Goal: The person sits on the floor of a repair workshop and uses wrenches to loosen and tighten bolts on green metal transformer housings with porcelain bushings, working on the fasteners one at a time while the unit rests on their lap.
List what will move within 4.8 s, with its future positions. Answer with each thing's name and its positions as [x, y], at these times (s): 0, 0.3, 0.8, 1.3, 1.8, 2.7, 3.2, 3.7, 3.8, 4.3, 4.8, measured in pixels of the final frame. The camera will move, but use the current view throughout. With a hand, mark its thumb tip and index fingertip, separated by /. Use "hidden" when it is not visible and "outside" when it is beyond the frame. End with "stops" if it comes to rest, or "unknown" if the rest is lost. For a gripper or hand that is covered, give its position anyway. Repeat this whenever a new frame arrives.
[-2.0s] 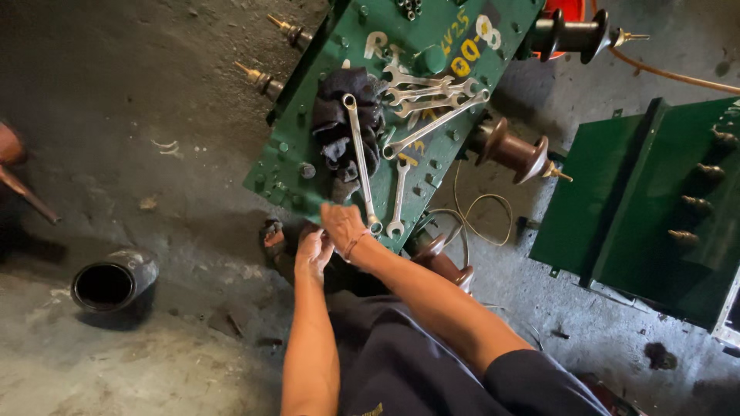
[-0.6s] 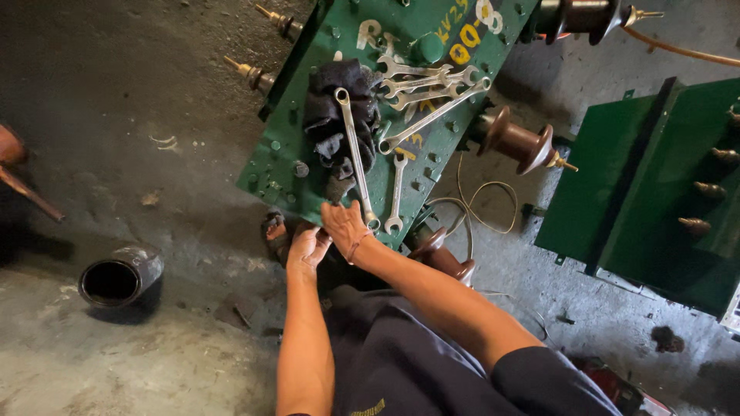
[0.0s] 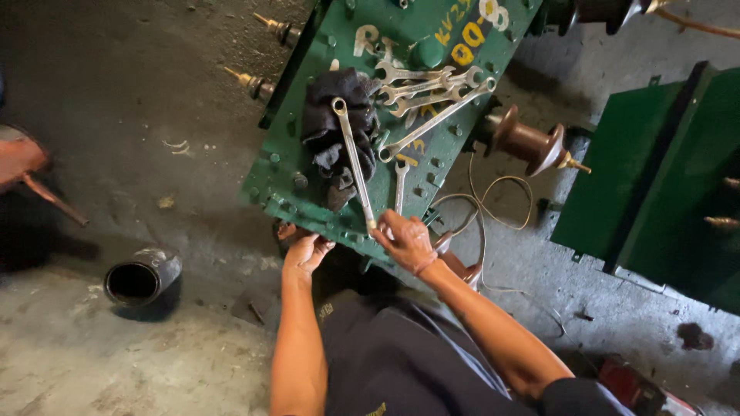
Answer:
long silver ring wrench: [356, 168] [356, 168] [356, 168] [356, 168] [356, 168] [356, 168] [356, 168] [356, 168] [356, 168] [356, 168] [336, 162]
left hand: [325, 215]/[324, 209] [319, 211]/[321, 210] [324, 216]/[325, 211] [273, 213]/[261, 200] [362, 74]/[364, 70] outside outside outside outside [376, 21]/[386, 7] [322, 227]/[311, 205]
right hand: [370, 235]/[381, 227] [317, 239]/[339, 239] [309, 224]/[326, 223] [416, 176]/[431, 181] [452, 165]/[443, 182] [439, 183]/[421, 201] [434, 183]/[412, 200] [433, 181]/[411, 197] [434, 180]/[412, 197] [441, 176]/[425, 196] [337, 209]/[352, 199]

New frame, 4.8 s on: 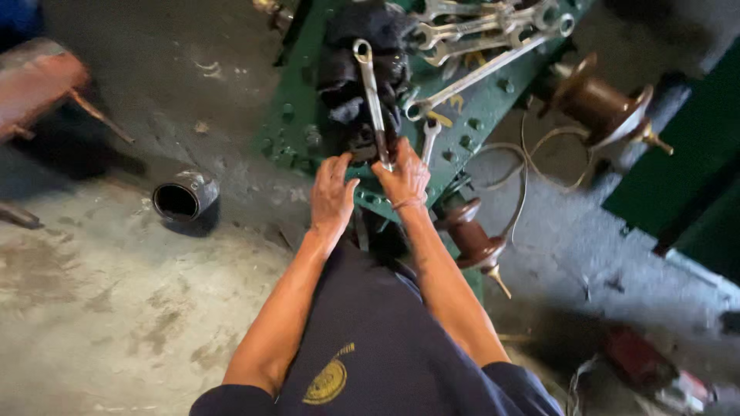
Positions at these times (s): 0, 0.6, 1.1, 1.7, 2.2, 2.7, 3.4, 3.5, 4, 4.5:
long silver ring wrench: [376, 112] [473, 234] [436, 174] [412, 252] [413, 280] [397, 287] [413, 255] [398, 265] [446, 230] [444, 214]
short silver open-end wrench: [425, 156] [425, 156] [425, 156] [396, 235] hidden hidden hidden hidden hidden hidden
left hand: [356, 180]/[347, 156] [355, 184]/[352, 165] [380, 183]/[379, 165] [389, 218]/[406, 214] [374, 206]/[374, 213] [372, 198]/[374, 187] [386, 194]/[378, 197] [387, 193]/[381, 192] [374, 183]/[360, 201] [363, 182]/[357, 197]
right hand: [375, 161]/[392, 151] [455, 226]/[458, 229] [416, 175]/[436, 176] [396, 255]/[402, 262] [404, 271]/[397, 285] [403, 281]/[396, 284] [400, 250]/[408, 262] [400, 246]/[407, 260] [415, 214]/[443, 226] [399, 205]/[420, 202]

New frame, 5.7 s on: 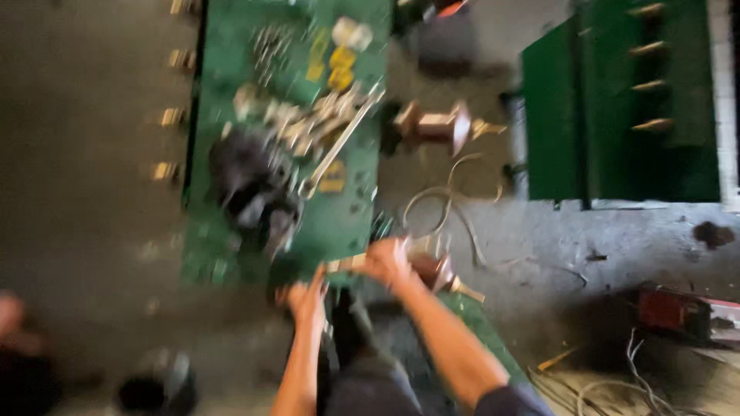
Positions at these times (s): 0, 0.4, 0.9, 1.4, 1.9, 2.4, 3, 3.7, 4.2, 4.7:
long silver ring wrench: [382, 257] [379, 287] [365, 314] [376, 272] [344, 252] [346, 256] [347, 253] [343, 238] [340, 238] [340, 230]
short silver open-end wrench: hidden hidden [323, 314] [308, 345] hidden hidden hidden hidden hidden hidden
left hand: [319, 263]/[310, 278] [321, 266]/[320, 267] [325, 285]/[329, 276] [308, 284]/[308, 287] [313, 268]/[321, 272] [317, 270]/[324, 278] [329, 280]/[330, 277] [324, 269]/[329, 272] [326, 277]/[331, 276] [313, 256]/[323, 252]
right hand: [341, 278]/[362, 275] [353, 281]/[335, 278] [344, 293]/[359, 314] [339, 259]/[372, 267] [336, 227]/[343, 244] [339, 239]/[345, 252] [340, 240]/[345, 251] [335, 228]/[345, 233] [334, 219]/[343, 225] [329, 213]/[337, 226]

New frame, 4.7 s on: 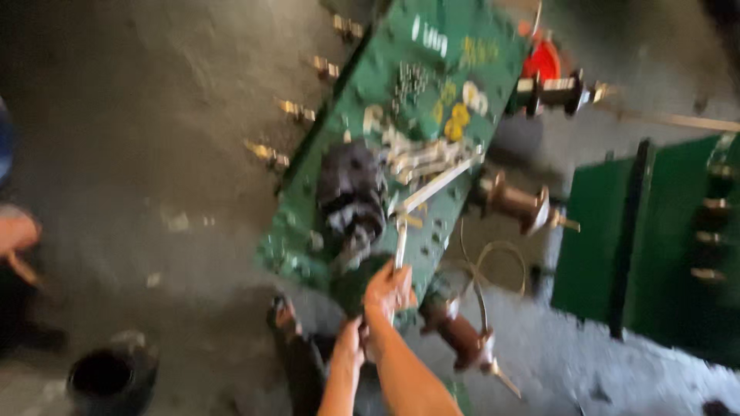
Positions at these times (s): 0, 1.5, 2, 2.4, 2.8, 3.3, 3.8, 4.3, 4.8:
long silver ring wrench: [397, 272] [396, 273] [397, 269] [401, 253] [400, 253] [401, 250] [398, 254] [396, 271] [392, 278]
short silver open-end wrench: hidden hidden hidden [363, 323] [364, 323] [364, 325] [364, 326] [362, 336] [356, 343]
left hand: [359, 288]/[369, 288] [359, 278]/[369, 281] [361, 291]/[367, 287] [366, 275]/[372, 279] [366, 268]/[372, 271] [361, 265]/[368, 267] [355, 265]/[363, 273] [357, 288]/[365, 288] [357, 293]/[359, 289]
right hand: [392, 251]/[394, 266] [393, 255]/[394, 268] [393, 253]/[394, 266] [400, 243]/[406, 250] [400, 239]/[400, 254] [397, 236]/[397, 250] [392, 233]/[392, 247] [390, 256]/[393, 270] [390, 259]/[392, 274]

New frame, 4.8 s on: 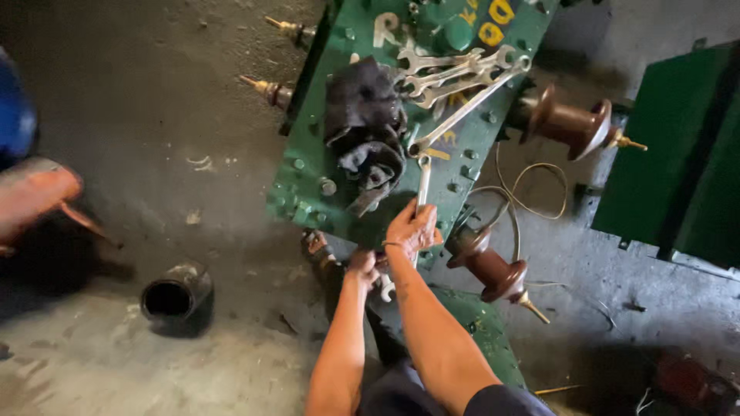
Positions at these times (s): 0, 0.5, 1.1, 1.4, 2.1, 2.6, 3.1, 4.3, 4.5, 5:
long silver ring wrench: [419, 214] [417, 217] [412, 230] [411, 235] [457, 312] [437, 387] [453, 355] [455, 363] [459, 364] [455, 376]
short silver open-end wrench: [384, 277] [382, 285] [342, 71] [331, 66] [381, 320] [431, 289] [432, 288] [431, 289] [436, 282] [428, 289]
left hand: [382, 229]/[385, 225] [380, 233]/[375, 228] [389, 54]/[391, 49] [378, 40]/[372, 34] [385, 287]/[391, 285] [424, 258]/[420, 249] [420, 260]/[415, 248] [422, 262]/[427, 256] [423, 259]/[421, 251] [416, 260]/[412, 251]
right hand: [416, 195]/[418, 209] [413, 198]/[417, 212] [407, 207]/[410, 221] [407, 211]/[409, 224] [462, 295]/[451, 306] [437, 367]/[430, 381] [453, 335]/[443, 348] [453, 347]/[448, 362] [460, 345]/[451, 358] [451, 361]/[450, 372]

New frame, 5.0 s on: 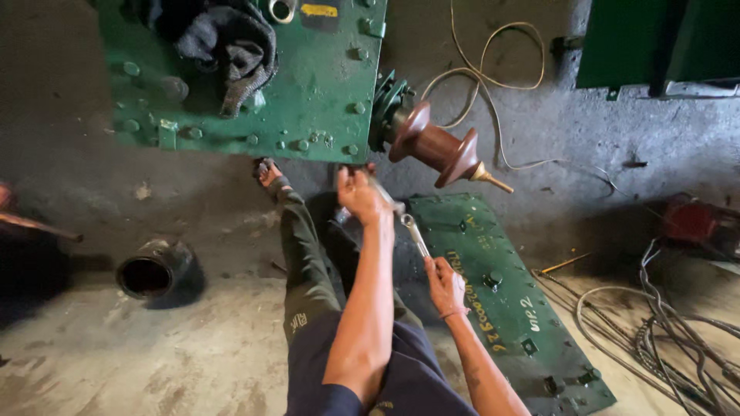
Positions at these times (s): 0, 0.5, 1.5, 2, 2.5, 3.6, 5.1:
long silver ring wrench: [435, 273] [431, 252] [403, 204] [420, 161] [410, 184] [383, 201] [413, 146]
short silver open-end wrench: [380, 191] [381, 182] [372, 190] [372, 192] [373, 192] hidden [373, 178]
left hand: [359, 164]/[352, 154] [361, 163]/[349, 143] [347, 147]/[347, 158] [337, 149]/[345, 158] [354, 150]/[348, 144] [343, 133]/[349, 149] [349, 124]/[353, 149]
right hand: [428, 259]/[431, 271] [425, 243]/[429, 251] [382, 189]/[392, 203] [410, 171]/[437, 182] [397, 182]/[419, 199] [375, 191]/[385, 209] [391, 148]/[400, 153]

